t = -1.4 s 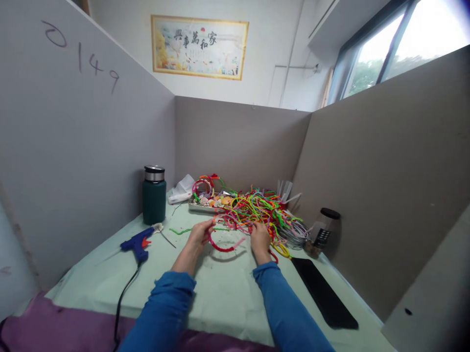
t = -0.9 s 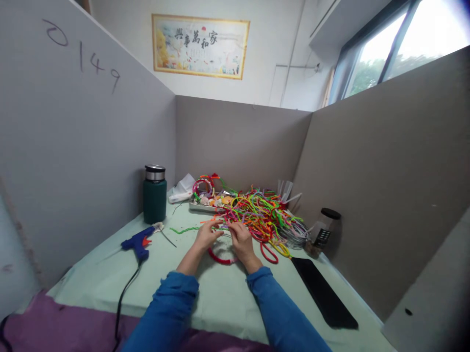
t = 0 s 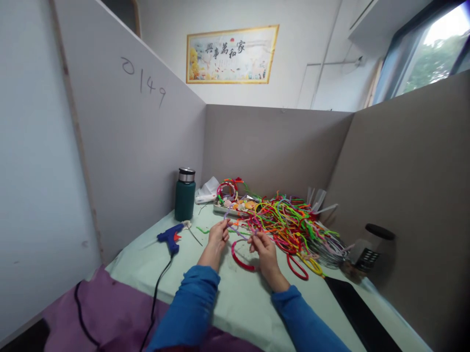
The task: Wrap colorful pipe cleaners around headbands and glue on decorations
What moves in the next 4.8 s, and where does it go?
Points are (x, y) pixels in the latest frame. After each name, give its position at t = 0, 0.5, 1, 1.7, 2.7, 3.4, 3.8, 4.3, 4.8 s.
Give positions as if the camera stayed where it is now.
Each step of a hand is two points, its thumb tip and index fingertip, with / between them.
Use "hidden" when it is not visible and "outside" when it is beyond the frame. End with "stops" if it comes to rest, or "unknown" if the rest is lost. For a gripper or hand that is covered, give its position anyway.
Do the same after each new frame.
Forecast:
light purple pipe cleaner: (239, 233) (242, 232) (242, 230) (244, 230) (227, 217) (214, 227) (220, 217) (223, 214) (222, 210)
left hand: (230, 218)/(229, 220) (228, 217)/(225, 218) (221, 214)/(220, 214) (219, 213)/(222, 215) (250, 228)/(249, 237) (252, 230)/(248, 240) stops
right hand: (253, 236)/(252, 239) (265, 233)/(266, 235) (271, 232)/(273, 234) (279, 229)/(281, 235) (262, 230)/(260, 234) (258, 235)/(256, 231) (256, 236)/(256, 242) (252, 236)/(254, 237) (253, 236)/(257, 245)

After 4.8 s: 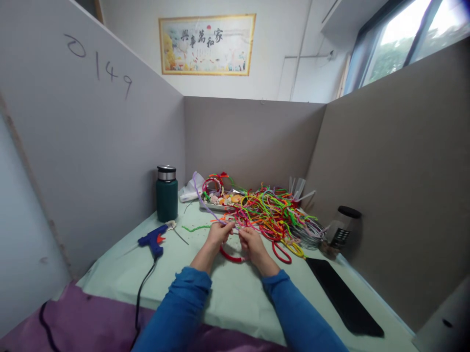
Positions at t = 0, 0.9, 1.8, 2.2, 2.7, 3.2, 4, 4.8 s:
white headband partly wrapped in red and pink: (226, 257) (226, 257) (226, 257) (227, 257) (220, 253) (217, 257) (217, 260) (218, 262)
light purple pipe cleaner: (206, 206) (206, 215) (232, 206) (275, 220) (280, 232) (280, 233) (266, 214) (266, 213)
left hand: (237, 221)/(232, 232) (223, 213)/(224, 219) (233, 220)/(233, 219) (222, 237)/(222, 237) (234, 229)/(233, 225) (240, 238)/(239, 235) (244, 240)/(240, 241) (245, 240)/(240, 243)
right hand: (239, 229)/(243, 237) (240, 231)/(243, 239) (236, 234)/(238, 239) (242, 229)/(243, 232) (247, 225)/(247, 227) (243, 227)/(244, 230) (243, 229)/(245, 233) (242, 229)/(246, 235)

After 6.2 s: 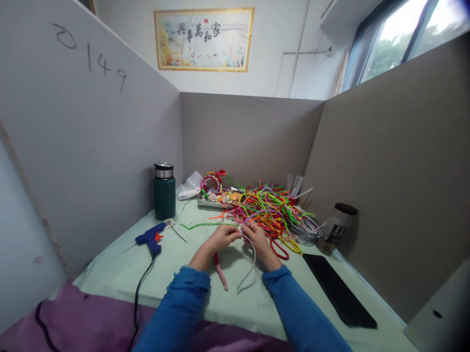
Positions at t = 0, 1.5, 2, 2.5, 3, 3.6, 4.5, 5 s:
light purple pipe cleaner: (263, 211) (256, 270) (269, 254) (265, 276) (270, 209) (262, 211) (269, 214) (272, 228)
left hand: (242, 235)/(240, 240) (234, 224)/(229, 231) (235, 226)/(227, 232) (234, 227)/(226, 234) (242, 238)/(238, 244) (246, 239)/(241, 243) (241, 227)/(240, 227) unknown
right hand: (241, 226)/(245, 232) (230, 239)/(226, 234) (244, 229)/(242, 224) (233, 245)/(227, 237) (242, 225)/(242, 231) (245, 223)/(247, 230) (240, 229)/(243, 236) (240, 228)/(238, 238)

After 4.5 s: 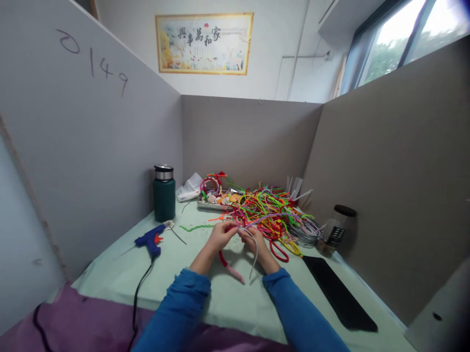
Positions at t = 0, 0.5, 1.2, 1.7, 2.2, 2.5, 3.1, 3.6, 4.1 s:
white headband partly wrapped in red and pink: (222, 256) (221, 255) (221, 254) (220, 256) (215, 261) (213, 264) (217, 265) (216, 256) (215, 242)
light purple pipe cleaner: (269, 216) (271, 230) (271, 236) (264, 240) (266, 260) (264, 263) (256, 253) (263, 229) (258, 229)
right hand: (239, 231)/(242, 238) (239, 230)/(238, 240) (242, 228)/(238, 238) (238, 231)/(235, 235) (240, 233)/(237, 228) (239, 237)/(236, 233) (246, 225)/(241, 237) (255, 221)/(252, 227) (249, 224)/(241, 230)

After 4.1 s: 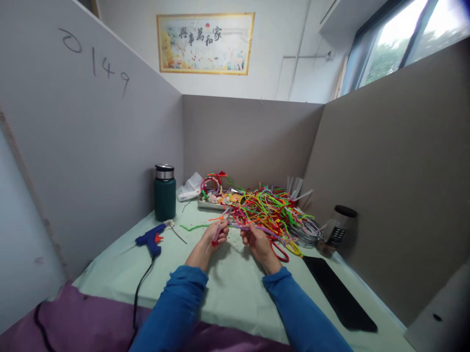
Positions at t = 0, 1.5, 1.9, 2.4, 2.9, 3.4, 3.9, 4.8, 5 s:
white headband partly wrapped in red and pink: (215, 242) (216, 257) (213, 267) (220, 262) (222, 254) (222, 255) (218, 255) (215, 266) (218, 264)
light purple pipe cleaner: (258, 229) (231, 218) (234, 214) (252, 208) (260, 230) (259, 234) (258, 235) (259, 219) (258, 219)
left hand: (230, 221)/(225, 224) (236, 230)/(236, 237) (245, 242)/(240, 249) (243, 240)/(240, 233) (237, 222)/(231, 228) (238, 230)/(240, 227) (237, 223)/(237, 231) (246, 241)/(240, 248) (246, 243)/(236, 244)
right hand: (249, 223)/(242, 230) (242, 230)/(241, 228) (238, 234)/(238, 234) (242, 228)/(245, 232) (241, 231)/(242, 233) (241, 230)/(239, 238) (242, 229)/(241, 233) (244, 227)/(245, 235) (244, 226)/(247, 235)

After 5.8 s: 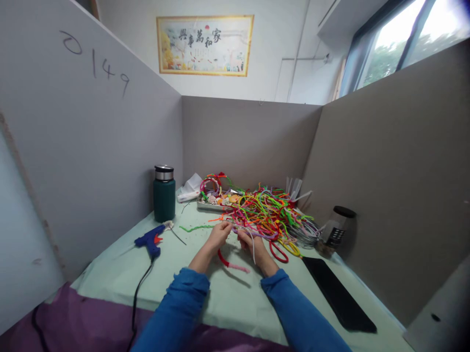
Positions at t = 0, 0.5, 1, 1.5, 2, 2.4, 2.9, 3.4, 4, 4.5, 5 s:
white headband partly wrapped in red and pink: (218, 261) (219, 259) (213, 261) (209, 268) (209, 266) (210, 268) (218, 263) (220, 256) (219, 258) (217, 256) (214, 259)
light purple pipe cleaner: (258, 234) (257, 242) (259, 249) (250, 259) (247, 248) (244, 229) (261, 231) (255, 226) (249, 228) (243, 225) (252, 231)
right hand: (239, 230)/(241, 242) (239, 233)/(240, 237) (241, 231)/(239, 235) (239, 233)/(235, 242) (241, 234)/(237, 225) (251, 222)/(240, 220) (238, 232)/(236, 234) (238, 232)/(240, 237) (238, 233)/(234, 234) (246, 228)/(249, 219) (255, 223)/(261, 216)

